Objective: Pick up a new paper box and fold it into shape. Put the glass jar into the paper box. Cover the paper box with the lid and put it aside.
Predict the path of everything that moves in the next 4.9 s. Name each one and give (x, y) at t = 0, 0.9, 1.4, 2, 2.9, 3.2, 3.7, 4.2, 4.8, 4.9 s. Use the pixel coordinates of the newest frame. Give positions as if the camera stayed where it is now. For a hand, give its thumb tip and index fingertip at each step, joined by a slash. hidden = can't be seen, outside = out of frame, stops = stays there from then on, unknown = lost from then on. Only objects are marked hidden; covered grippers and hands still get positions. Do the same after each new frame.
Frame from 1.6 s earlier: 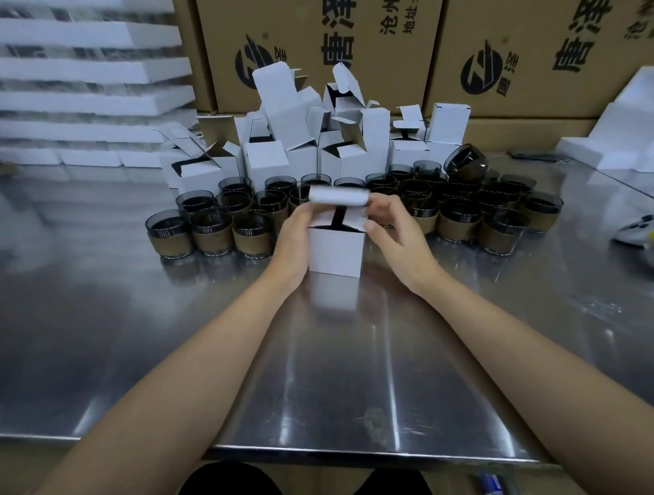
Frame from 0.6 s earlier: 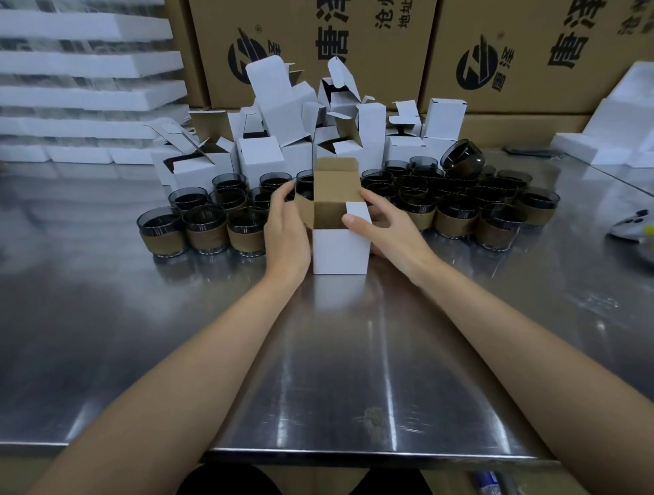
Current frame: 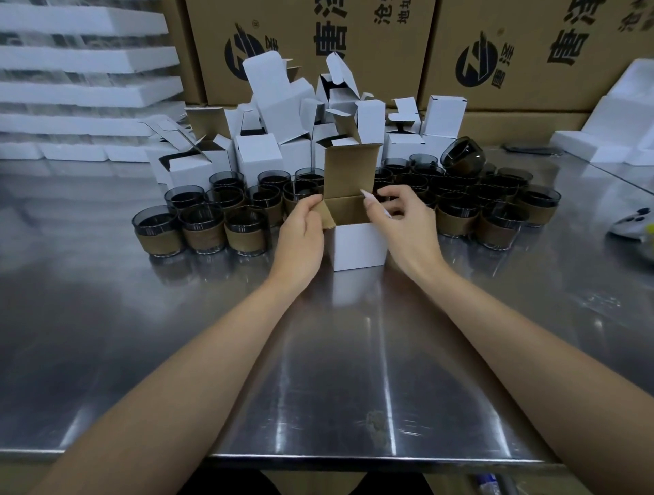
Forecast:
white paper box: (356, 235) (349, 234) (341, 230) (339, 227) (349, 233) stops
glass jar with brown sleeve: (416, 211) (412, 213) (392, 228) (403, 194) (346, 213) (346, 214) (346, 214) hidden hidden hidden
left hand: (309, 212)/(321, 193) (358, 236)/(323, 186) (349, 231)/(306, 183) (344, 228)/(305, 179) (360, 233)/(320, 178) (340, 203)/(298, 172) (278, 185)/(309, 183) (322, 205)/(334, 207) (309, 209)/(332, 203) (324, 212)/(333, 203)
right hand: (372, 194)/(375, 191) (425, 216)/(420, 197) (411, 198)/(394, 192) (403, 190)/(423, 170) (353, 211)/(358, 218) (385, 185)/(377, 171) (377, 202)/(359, 202) (372, 203)/(357, 205) (383, 198)/(375, 208) (376, 204)/(371, 206)

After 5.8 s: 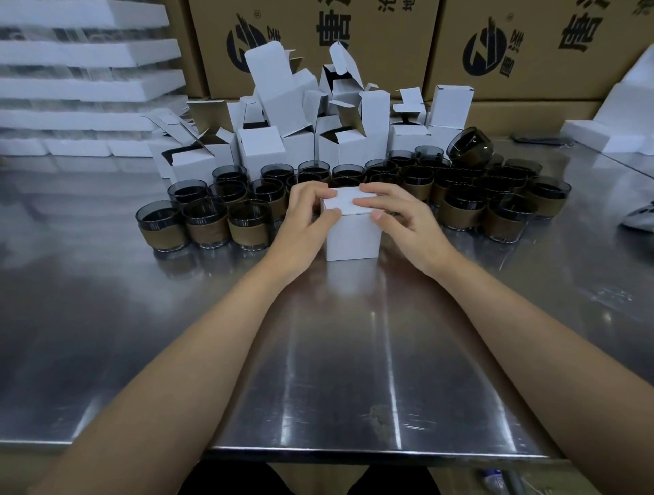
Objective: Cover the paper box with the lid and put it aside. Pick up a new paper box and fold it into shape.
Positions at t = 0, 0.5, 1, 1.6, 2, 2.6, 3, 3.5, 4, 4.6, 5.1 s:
white paper box: (353, 225) (358, 219) (375, 185) (417, 89) (415, 98) (407, 107) (412, 109) stops
white paper box: (341, 147) (341, 147) (341, 147) (341, 147) (341, 147) (341, 147) (340, 143) (340, 127) (371, 224) (359, 242) (357, 232)
left hand: (334, 208)/(338, 199) (352, 211)/(346, 186) (344, 188)/(324, 163) (349, 203)/(333, 177) (350, 202)/(327, 174) (351, 202)/(328, 174) (352, 204)/(328, 175) (350, 202)/(326, 174) (302, 190)/(311, 179) (360, 209)/(334, 181) (360, 194)/(335, 176)
right hand: (371, 212)/(355, 199) (369, 222)/(362, 196) (372, 221)/(385, 162) (409, 114)/(429, 67) (413, 120)/(426, 86) (412, 127)/(414, 89) (359, 140)/(350, 118) (352, 105)/(349, 61) (401, 169)/(415, 138) (369, 200)/(365, 199) (390, 195)/(389, 171)

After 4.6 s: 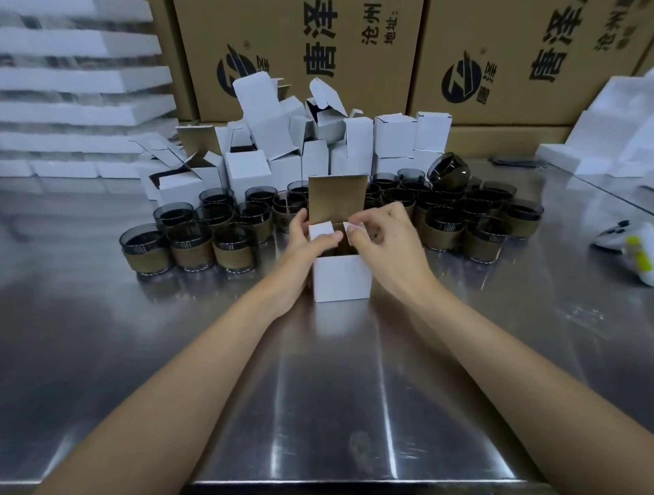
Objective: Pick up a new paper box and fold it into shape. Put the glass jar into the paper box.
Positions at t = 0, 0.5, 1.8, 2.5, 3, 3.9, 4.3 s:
white paper box: (340, 265) (338, 256) (334, 240) (325, 239) (330, 240) (339, 250) (338, 247)
glass jar with brown sleeve: hidden hidden (370, 217) (373, 233) (395, 174) (339, 213) (334, 228)
left hand: (341, 234)/(317, 205) (341, 219)/(319, 201) (332, 236)/(306, 198) (322, 234)/(304, 197) (331, 238)/(308, 198) (340, 250)/(315, 201) (339, 249)/(312, 200)
right hand: (350, 224)/(347, 223) (370, 219)/(370, 196) (380, 219)/(372, 201) (370, 237)/(378, 230) (404, 176)/(405, 185) (350, 229)/(356, 218) (356, 229)/(347, 235)

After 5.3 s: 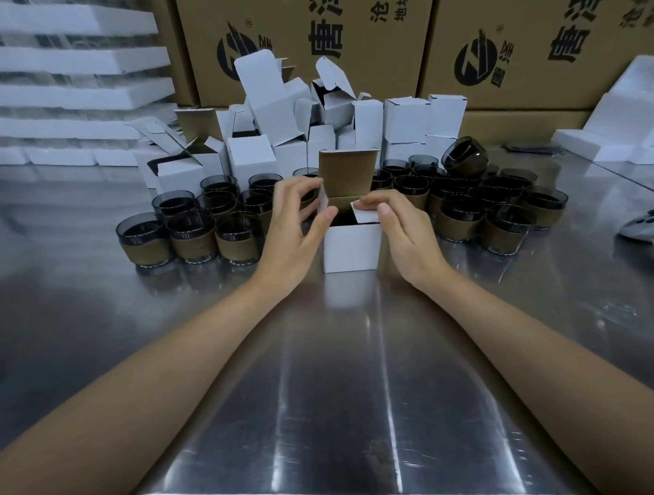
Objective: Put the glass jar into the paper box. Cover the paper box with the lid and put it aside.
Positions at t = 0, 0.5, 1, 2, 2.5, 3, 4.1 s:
white paper box: (352, 238) (351, 238) (350, 237) (348, 238) (348, 236) (350, 229) (382, 191)
left hand: (331, 206)/(326, 185) (321, 213)/(318, 182) (321, 210)/(310, 170) (334, 213)/(336, 197) (329, 216)/(338, 211) (348, 234)/(341, 202) (346, 138)/(361, 134)
right hand: (383, 203)/(361, 201) (375, 212)/(377, 184) (376, 211)/(397, 161) (365, 212)/(353, 204) (360, 225)/(352, 211) (359, 224)/(348, 209) (378, 210)/(385, 187)

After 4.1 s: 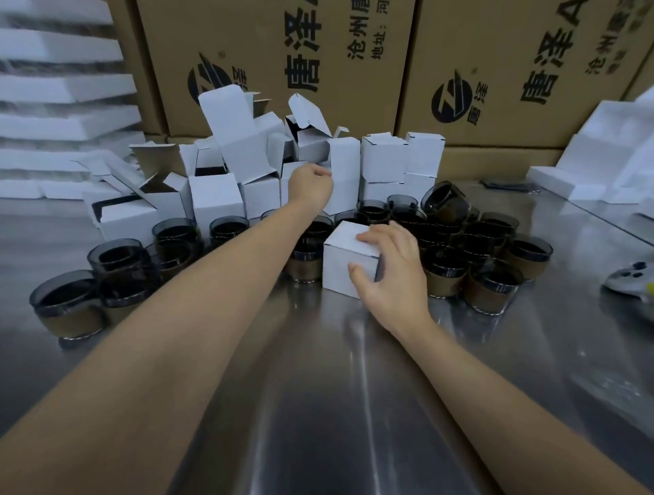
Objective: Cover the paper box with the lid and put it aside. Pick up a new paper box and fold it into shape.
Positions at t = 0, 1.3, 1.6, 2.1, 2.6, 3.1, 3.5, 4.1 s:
white paper box: (353, 259) (362, 278) (375, 199) (320, 171) (337, 193) stops
white paper box: (340, 182) (226, 244) (287, 277) (310, 265) (318, 262) (376, 295) (350, 310) (331, 318)
left hand: (318, 180)/(335, 176) (289, 249)/(277, 195) (324, 281)/(325, 226) (340, 289)/(358, 244) (339, 290)/(349, 235) (352, 287)/(332, 221) (352, 287)/(315, 237) (298, 253)/(300, 236)
right hand: (352, 264)/(360, 238) (349, 269)/(363, 243) (362, 193)/(389, 155) (344, 187)/(335, 153) (355, 178)/(343, 164) (435, 231)/(416, 215) (375, 263)/(380, 228) (364, 273)/(344, 266)

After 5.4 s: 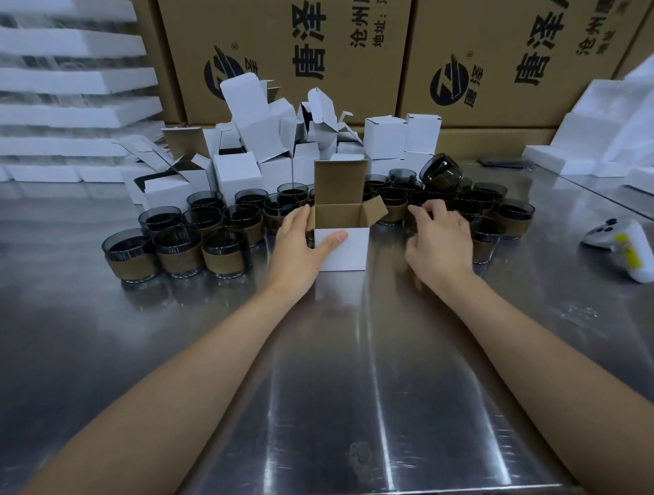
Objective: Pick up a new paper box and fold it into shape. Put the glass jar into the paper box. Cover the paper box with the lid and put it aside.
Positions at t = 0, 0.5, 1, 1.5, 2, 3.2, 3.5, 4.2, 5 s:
white paper box: (341, 239) (341, 238) (342, 238) (359, 243) (358, 248) (358, 245) (357, 246) (358, 244) (352, 246)
glass jar with brown sleeve: (423, 229) (390, 235) (401, 220) (401, 173) (358, 215) (353, 226) (353, 226) hidden hidden
left hand: (341, 226)/(316, 201) (342, 226)/(310, 200) (344, 226)/(310, 200) (358, 236)/(327, 205) (361, 238)/(328, 207) (327, 215)/(311, 189) (329, 216)/(317, 190) (336, 223)/(343, 219) (341, 225)/(340, 211)
right hand: (419, 235)/(416, 204) (417, 211)/(407, 199) (401, 206)/(407, 221) (400, 154)/(421, 187) (339, 217)/(368, 230) (383, 214)/(366, 210) (374, 219)/(360, 212) (375, 219)/(381, 200) (364, 223)/(359, 209)

